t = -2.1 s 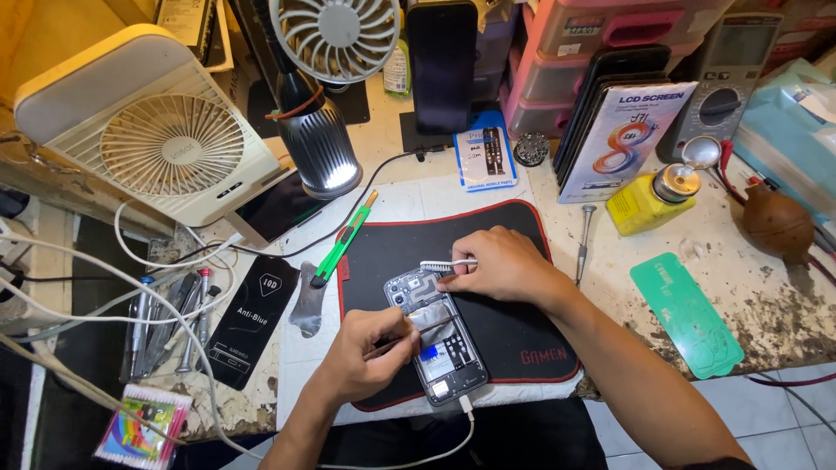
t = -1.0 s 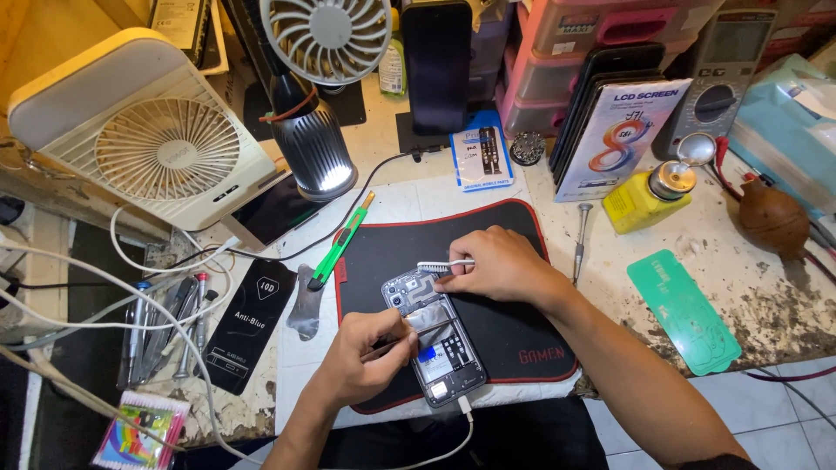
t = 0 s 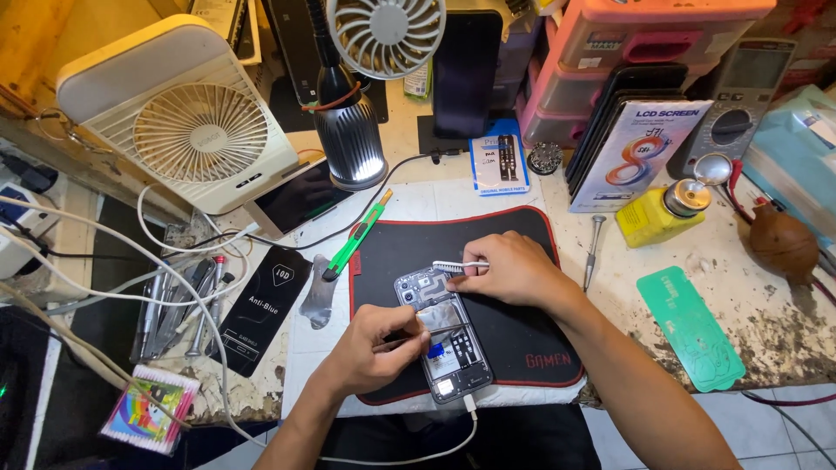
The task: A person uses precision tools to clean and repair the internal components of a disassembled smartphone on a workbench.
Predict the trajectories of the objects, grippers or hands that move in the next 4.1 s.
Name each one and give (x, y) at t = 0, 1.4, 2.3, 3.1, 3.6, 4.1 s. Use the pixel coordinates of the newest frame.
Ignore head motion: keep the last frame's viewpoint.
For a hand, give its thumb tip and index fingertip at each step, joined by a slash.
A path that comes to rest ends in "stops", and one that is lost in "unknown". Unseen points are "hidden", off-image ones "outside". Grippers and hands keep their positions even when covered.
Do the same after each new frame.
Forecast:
metal tweezers: (415, 338) (386, 326) (401, 342) (403, 308) (407, 313) (411, 320)
small white brush: (465, 265) (489, 330) (462, 223) (451, 249) stops
left hand: (427, 336)/(408, 350) (401, 321)/(407, 318) (415, 342)/(412, 345) (417, 303)/(413, 315) (414, 308)/(412, 321) (421, 318)/(416, 331)
right hand: (445, 288)/(479, 282) (491, 327)/(511, 340) (465, 243)/(456, 222) (449, 266)/(440, 259) stops

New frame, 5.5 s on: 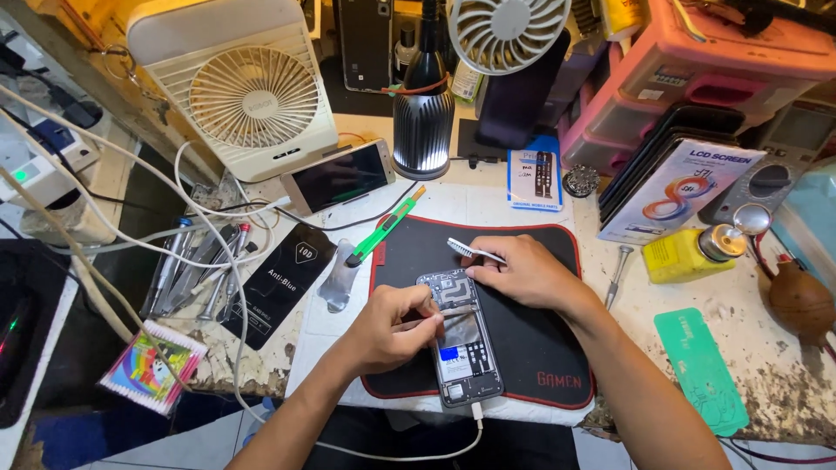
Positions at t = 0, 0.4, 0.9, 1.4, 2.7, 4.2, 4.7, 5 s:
metal tweezers: (428, 321) (430, 316) (432, 323) (433, 321) (434, 323) (435, 320) (424, 340) (427, 337)
small white brush: (477, 252) (479, 251) (479, 252) (479, 252) (480, 254) (479, 253) (493, 297) (498, 302)
left hand: (438, 319)/(430, 331) (441, 314)/(434, 326) (441, 321)/(436, 332) (442, 320)/(433, 332) (444, 320)/(428, 332) (443, 320)/(423, 330) (434, 335)/(417, 348) (433, 339)/(419, 349)
right hand: (475, 271)/(467, 268) (478, 271)/(467, 265) (477, 272)/(467, 266) (477, 271)/(469, 266) (472, 272)/(468, 270) (472, 273)/(469, 271) (495, 283)/(520, 308) (494, 288)/(526, 310)

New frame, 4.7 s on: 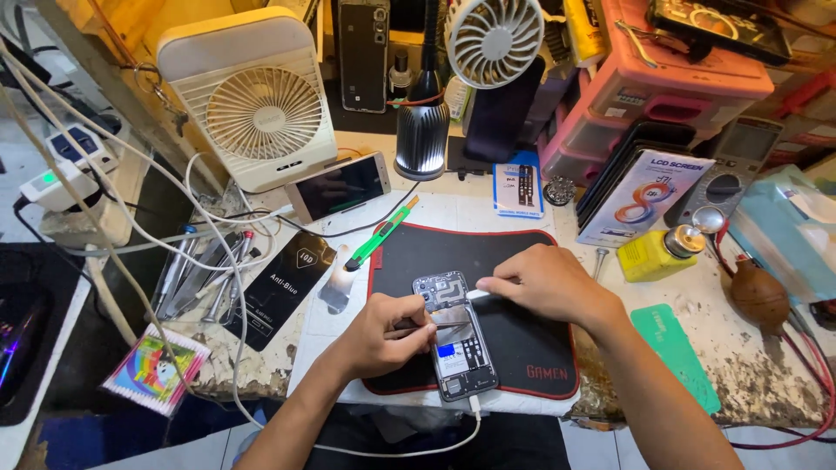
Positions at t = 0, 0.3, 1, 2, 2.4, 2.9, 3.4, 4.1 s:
opened smartphone with exposed internals: (455, 336) (455, 336) (455, 336) (455, 336) (455, 336) (476, 317) stops
metal tweezers: (423, 330) (426, 329) (446, 324) (354, 307) (407, 374) (426, 333) (393, 336) (414, 332)
small white brush: (485, 292) (490, 297) (493, 309) (519, 347) (516, 389) (509, 384) (512, 380) (503, 381)
left hand: (433, 326)/(417, 338) (431, 331)/(419, 340) (454, 352)/(441, 354) (367, 305)/(378, 295) (439, 382)/(439, 365) (444, 342)/(453, 314) (408, 333)/(429, 345) (442, 347)/(441, 333)
right hand: (486, 279)/(510, 302) (486, 283)/(516, 303) (484, 301)/(529, 301) (512, 372)/(512, 358) (514, 387)/(507, 370) (498, 381)/(506, 375) (500, 378)/(512, 374) (498, 383)/(497, 341)

